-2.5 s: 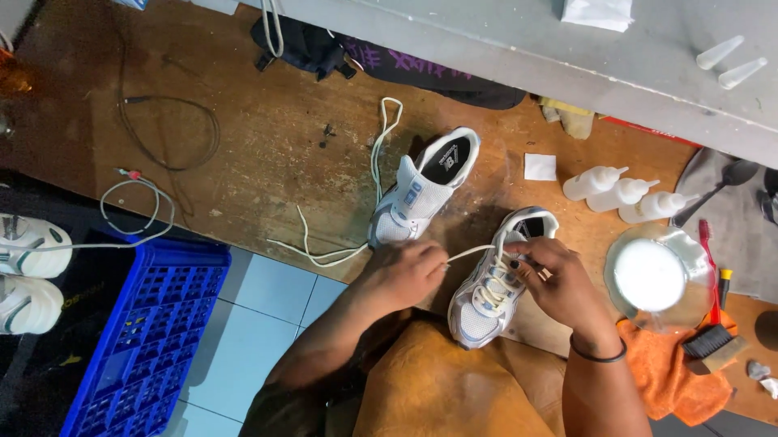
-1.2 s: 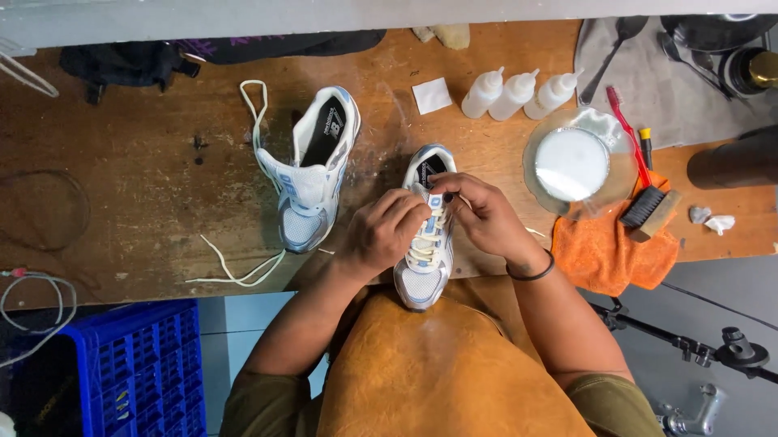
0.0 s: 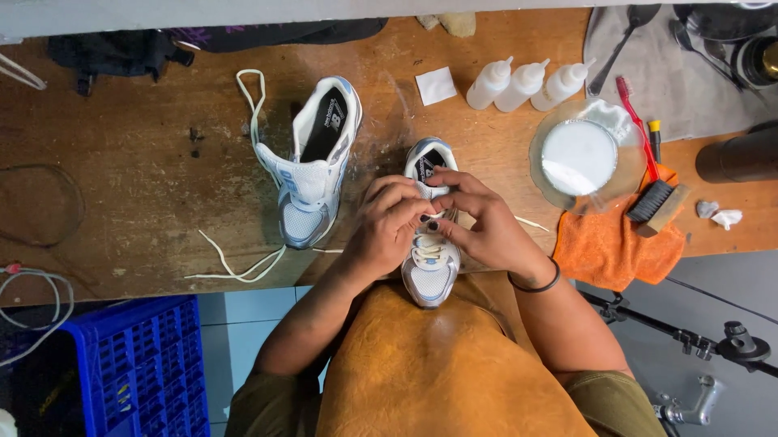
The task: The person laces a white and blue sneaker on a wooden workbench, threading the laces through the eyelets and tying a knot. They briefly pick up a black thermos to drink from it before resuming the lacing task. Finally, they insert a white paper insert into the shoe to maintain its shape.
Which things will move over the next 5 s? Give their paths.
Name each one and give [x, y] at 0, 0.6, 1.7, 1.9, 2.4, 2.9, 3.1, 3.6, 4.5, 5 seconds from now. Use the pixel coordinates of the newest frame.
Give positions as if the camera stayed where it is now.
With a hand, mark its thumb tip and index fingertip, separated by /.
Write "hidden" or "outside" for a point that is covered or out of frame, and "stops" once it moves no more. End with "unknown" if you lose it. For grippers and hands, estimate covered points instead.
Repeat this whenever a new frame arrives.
white and blue sneaker: [430, 226] [428, 224] [429, 207] [426, 209] [433, 214] stops
cream shoelace: [429, 246] [428, 242] [426, 212] [423, 211] [431, 212] [436, 227] [437, 235] [439, 220] [429, 210] [430, 203]
left hand: [425, 207]/[431, 211] [391, 208]/[400, 203] [382, 182]/[394, 175] [389, 186]/[399, 179] [381, 194]/[393, 183] [382, 258]/[389, 246] [434, 283]/[446, 279] [439, 230]/[435, 229] [404, 207]/[399, 193] [396, 206]/[399, 208]
right hand: [440, 220]/[432, 213] [439, 213]/[442, 217] [468, 153]/[462, 142] [458, 196]/[466, 177] [469, 184]/[471, 190] [516, 251]/[498, 241] [470, 262]/[461, 257] [456, 207]/[461, 205] [455, 214]/[456, 203] [463, 227]/[465, 229]

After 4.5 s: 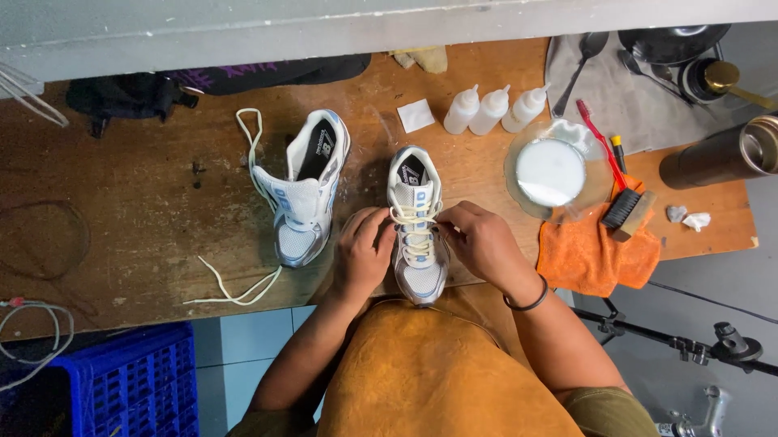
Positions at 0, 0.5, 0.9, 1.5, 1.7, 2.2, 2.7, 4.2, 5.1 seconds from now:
white and blue sneaker: [417, 226] [417, 226] [417, 226] [417, 226] [417, 226] [417, 226] [417, 225] [268, 317] outside
cream shoelace: [416, 223] [414, 215] [417, 232] [420, 227] [418, 224] [416, 225] [420, 217] [286, 306] hidden
left hand: [392, 222]/[386, 209] [383, 219]/[387, 222] [416, 228]/[416, 235] [415, 207]/[419, 208] [413, 206]/[416, 202] [411, 211]/[414, 197] [417, 220]/[410, 218] [300, 360]/[294, 319] outside
right hand: [440, 227]/[440, 216] [446, 235]/[448, 237] [444, 201]/[444, 198] [429, 213]/[428, 210] [415, 219]/[413, 218] [422, 208]/[418, 204] [439, 212]/[428, 212] [365, 341]/[358, 316] outside

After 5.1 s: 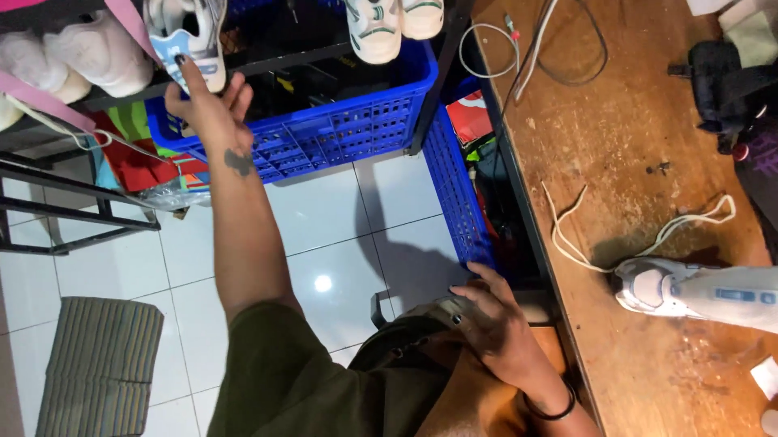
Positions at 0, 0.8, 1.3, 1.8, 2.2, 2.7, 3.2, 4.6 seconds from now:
white and blue sneaker: [185, 36] [162, 21] [177, 23] hidden hidden hidden hidden hidden
white and blue sneaker: [703, 294] [703, 294] [703, 294] [736, 291] [683, 326] [674, 356] [701, 371] outside
left hand: [186, 67]/[174, 84] [181, 70]/[167, 45] [188, 65]/[188, 65] [561, 255]/[583, 258] [660, 283]/[699, 291] outside outside outside
right hand: [464, 320]/[451, 293] [417, 314]/[400, 281] [462, 314]/[453, 278] outside [721, 347]/[710, 371] [703, 380]/[693, 369] [725, 384]/[705, 366] outside

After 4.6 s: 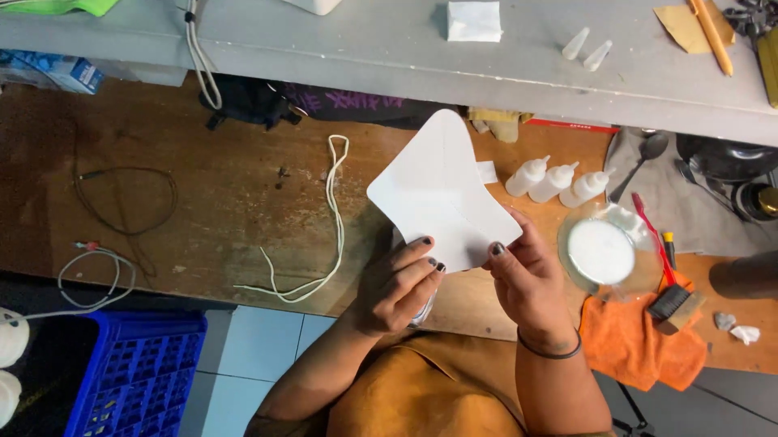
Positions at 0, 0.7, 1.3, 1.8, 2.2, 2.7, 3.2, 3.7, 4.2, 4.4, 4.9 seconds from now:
white and blue sneaker: [413, 261] [413, 261] [413, 261] [413, 261] [413, 261] [413, 261] [413, 261] [413, 261] [421, 238] stops
white paper insert: [440, 197] [448, 247] [447, 262] [471, 343] [474, 323] [427, 191] [432, 210] [431, 222] [418, 238] [423, 238] [422, 249]
left hand: [435, 269]/[446, 270] [454, 278]/[455, 266] [466, 290]/[459, 270] [475, 345]/[480, 317] [460, 275]/[468, 289] [423, 159]/[433, 163] [421, 195]/[431, 186] [408, 210]/[422, 208] [402, 239]/[414, 219] [412, 252]/[424, 219] [415, 241]/[413, 238]
right hand: [498, 249]/[496, 207] [482, 271]/[493, 236] [465, 291]/[466, 268] [504, 333]/[496, 327] [492, 317]/[489, 307] [457, 181]/[450, 175] [448, 195]/[444, 196] [445, 210]/[440, 212] [426, 246]/[423, 227] [421, 256]/[424, 228] [421, 262]/[424, 239]

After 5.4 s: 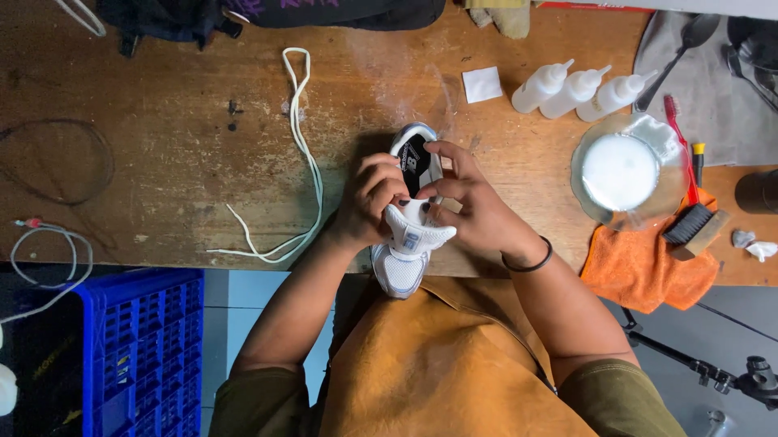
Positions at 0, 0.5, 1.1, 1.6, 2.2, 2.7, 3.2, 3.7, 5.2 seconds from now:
white and blue sneaker: [407, 216] [413, 215] [414, 212] [424, 214] [425, 212] [426, 217] [428, 209] [428, 207] [425, 198]
cream shoelace: [311, 168] [311, 168] [311, 168] [311, 168] [311, 168] [311, 168] [311, 168] [311, 168] [315, 289]
left hand: [408, 195]/[404, 200] [397, 178]/[401, 174] [379, 190]/[392, 185] [441, 203]/[442, 167] [427, 189]/[426, 165] [431, 176]/[436, 150] [441, 152]/[453, 139] [450, 153]/[459, 135] [105, 274]/[130, 269]
right hand: [429, 211]/[422, 199] [451, 243]/[426, 193] [422, 216]/[441, 176] [463, 226]/[465, 173] [443, 207]/[443, 171] [451, 224]/[454, 185] [442, 230]/[452, 199] [430, 243]/[454, 207] [526, 360]/[517, 360]

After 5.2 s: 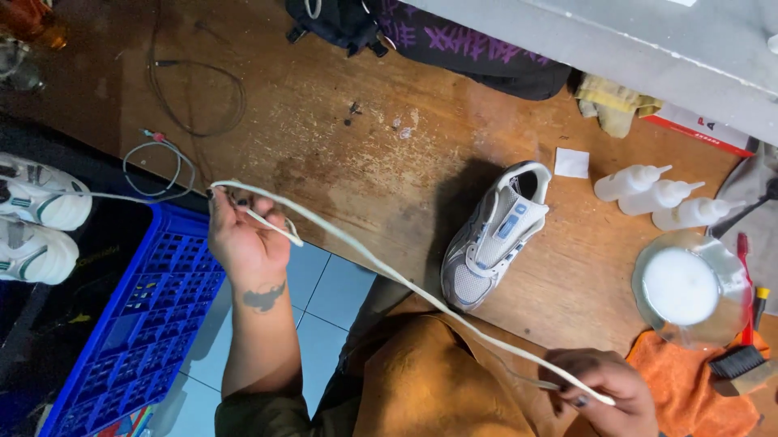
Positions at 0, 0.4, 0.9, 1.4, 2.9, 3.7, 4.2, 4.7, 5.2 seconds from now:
cream shoelace: [389, 269] [434, 250] [453, 264] [457, 274] [455, 296] [451, 295] [458, 297] [455, 301] [452, 301]
left hand: [217, 192]/[238, 196] [313, 188]/[301, 167] [495, 390]/[500, 391] [463, 380]/[467, 386] [523, 258]/[518, 251] [496, 261]/[500, 272] [500, 260]/[499, 273] stops
right hand: [578, 399]/[563, 401] [606, 389]/[596, 383] [622, 369]/[615, 357] [725, 377]/[758, 358] [511, 282]/[517, 279] [505, 274]/[508, 268] [510, 276]/[513, 270] [509, 277]/[512, 272] [502, 277]/[507, 277]

